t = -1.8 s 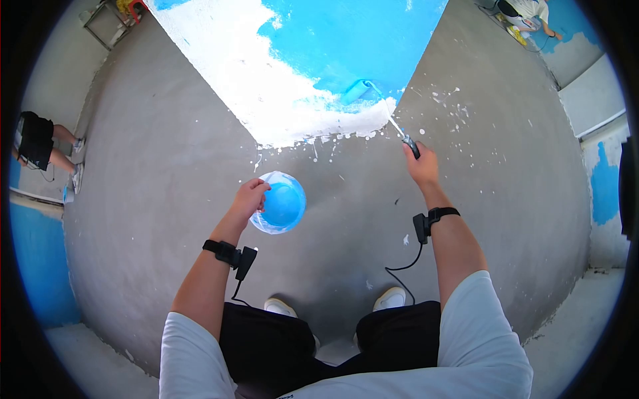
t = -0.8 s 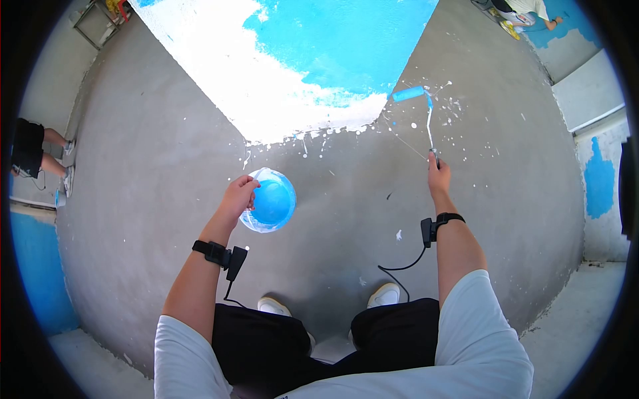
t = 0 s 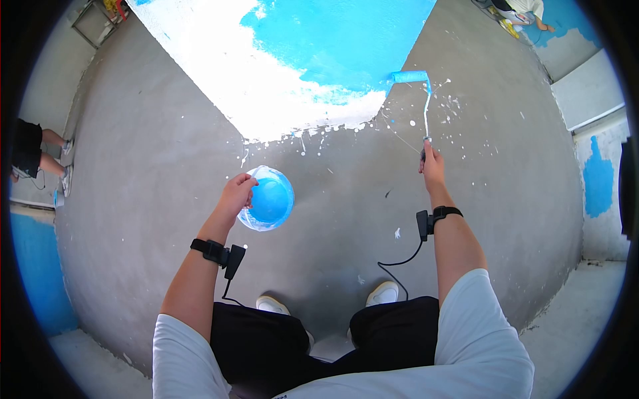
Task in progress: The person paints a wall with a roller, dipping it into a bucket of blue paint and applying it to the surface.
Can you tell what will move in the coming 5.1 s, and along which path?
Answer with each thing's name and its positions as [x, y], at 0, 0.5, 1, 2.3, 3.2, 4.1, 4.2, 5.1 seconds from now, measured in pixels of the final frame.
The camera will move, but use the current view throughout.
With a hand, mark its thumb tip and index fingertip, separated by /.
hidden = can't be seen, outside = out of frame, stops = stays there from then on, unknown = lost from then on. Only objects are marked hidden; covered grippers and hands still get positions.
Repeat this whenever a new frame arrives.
small paint roller with blue sleeve: [427, 102] [424, 100] [422, 109] [412, 117] [403, 125] [413, 150] [420, 156] [512, 243]
right hand: [427, 141]/[423, 159] [423, 140]/[422, 158] [426, 148]/[428, 160] [417, 152]/[418, 172] [426, 146]/[423, 159] [435, 167]/[434, 181] [444, 175]/[443, 189] [527, 274]/[519, 285]

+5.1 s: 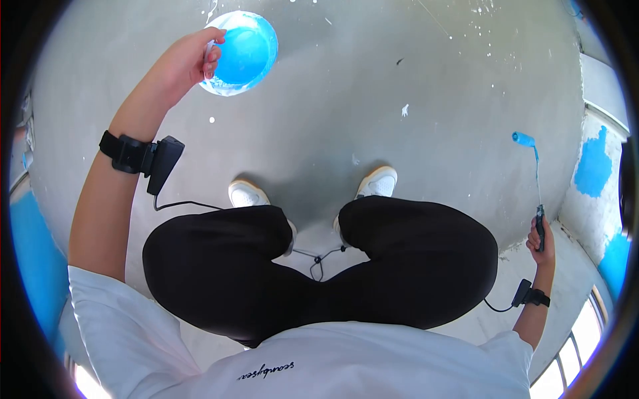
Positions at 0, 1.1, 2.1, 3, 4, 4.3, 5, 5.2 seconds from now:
small paint roller with blue sleeve: [537, 175] [548, 155] outside outside outside outside outside [287, 9]
white bucket of blue paint: [238, 54] [245, 43] outside outside outside outside outside outside
left hand: [222, 33]/[221, 44] [234, 37]/[233, 46] outside/[231, 0] outside outside outside outside outside
right hand: [545, 216]/[535, 225] [565, 197]/[556, 211] [417, 1]/[431, 22] outside outside outside outside [330, 9]/[335, 9]

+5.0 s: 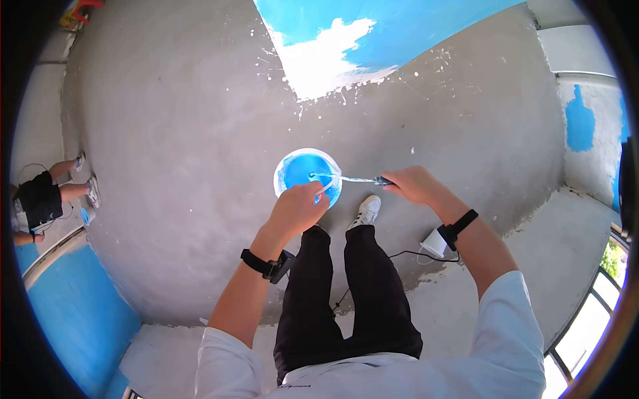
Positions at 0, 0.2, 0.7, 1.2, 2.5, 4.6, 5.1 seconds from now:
small paint roller with blue sleeve: [343, 179] [338, 172] [336, 144] [337, 136] stops
white bucket of blue paint: [308, 180] [309, 175] [318, 151] [321, 142] [315, 145] hidden [314, 145]
left hand: [326, 195]/[319, 196] [322, 186]/[315, 188] [324, 150]/[315, 155] [321, 142]/[317, 146] [302, 134]/[303, 139] unknown
right hand: [388, 187]/[392, 179] [375, 174]/[376, 168] [356, 141]/[356, 134] [357, 136]/[359, 131] [358, 134]/[364, 135] stops

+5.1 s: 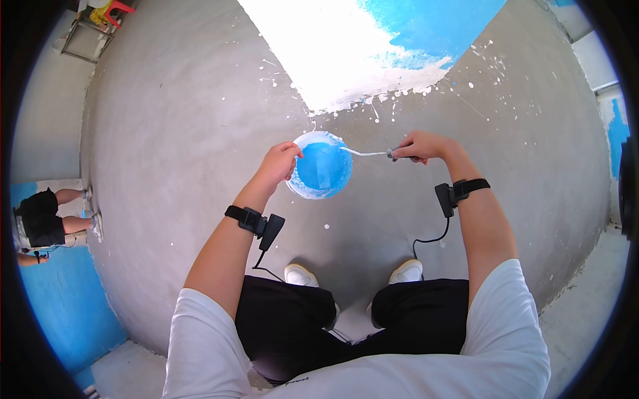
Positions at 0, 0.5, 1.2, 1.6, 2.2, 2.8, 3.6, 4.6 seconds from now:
small paint roller with blue sleeve: [354, 153] [357, 152] [356, 151] [360, 144] [355, 151] [358, 147] [357, 145] [394, 82]
right hand: [395, 154]/[401, 160] [396, 154]/[403, 160] [398, 150]/[407, 154] [404, 150]/[411, 154] [399, 158]/[405, 165] [400, 155]/[406, 161] [400, 153]/[408, 158] [438, 119]/[436, 128]

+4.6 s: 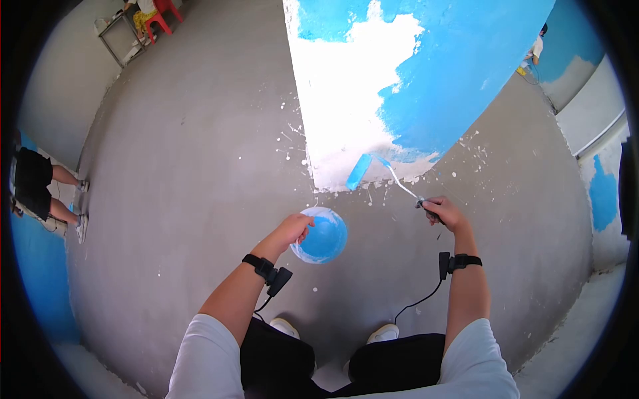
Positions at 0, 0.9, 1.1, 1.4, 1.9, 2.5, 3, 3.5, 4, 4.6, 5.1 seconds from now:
small paint roller with blue sleeve: [392, 174] [465, 178] [468, 164] [470, 108] [452, 52] [435, 84] [427, 84] [428, 59] [418, 108] [443, 67] [423, 122]
white bucket of blue paint: [318, 235] [324, 236] [320, 233] [317, 235] [318, 235] [309, 240] [268, 217] [249, 223] stops
left hand: [312, 219]/[313, 226] [315, 220]/[315, 226] [312, 220]/[313, 226] [314, 220]/[315, 227] [315, 221]/[316, 227] [305, 218]/[305, 227] [252, 201]/[253, 206] [218, 205]/[223, 213] stops
right hand: [423, 204]/[420, 212] [488, 215]/[481, 220] [493, 210]/[484, 216] [491, 175]/[480, 179] [448, 126]/[432, 122] [434, 148]/[424, 150] [439, 148]/[435, 154] [433, 130]/[426, 135] [426, 159]/[428, 164] [437, 135]/[433, 142] [426, 170]/[429, 173]

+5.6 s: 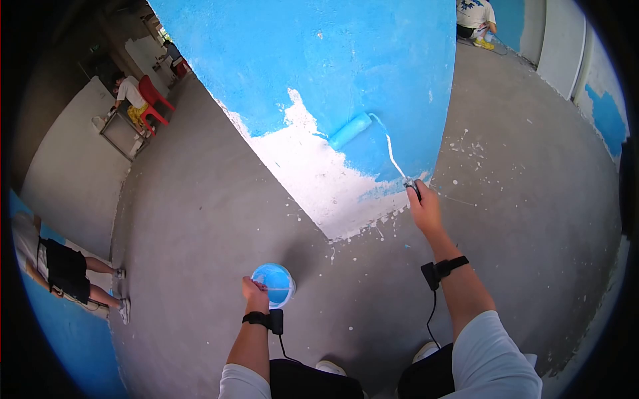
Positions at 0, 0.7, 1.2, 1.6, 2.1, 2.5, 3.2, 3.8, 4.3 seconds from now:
small paint roller with blue sleeve: [388, 143] [401, 149] [394, 159] [351, 120] [356, 132] [362, 136] [361, 137] [334, 129] [343, 136]
right hand: [409, 189]/[415, 193] [413, 192]/[416, 196] [415, 198]/[420, 201] [380, 180]/[379, 172] [385, 185]/[386, 173] [388, 191]/[390, 177] [391, 190]/[392, 175] [378, 178]/[378, 161] [371, 191]/[372, 180]

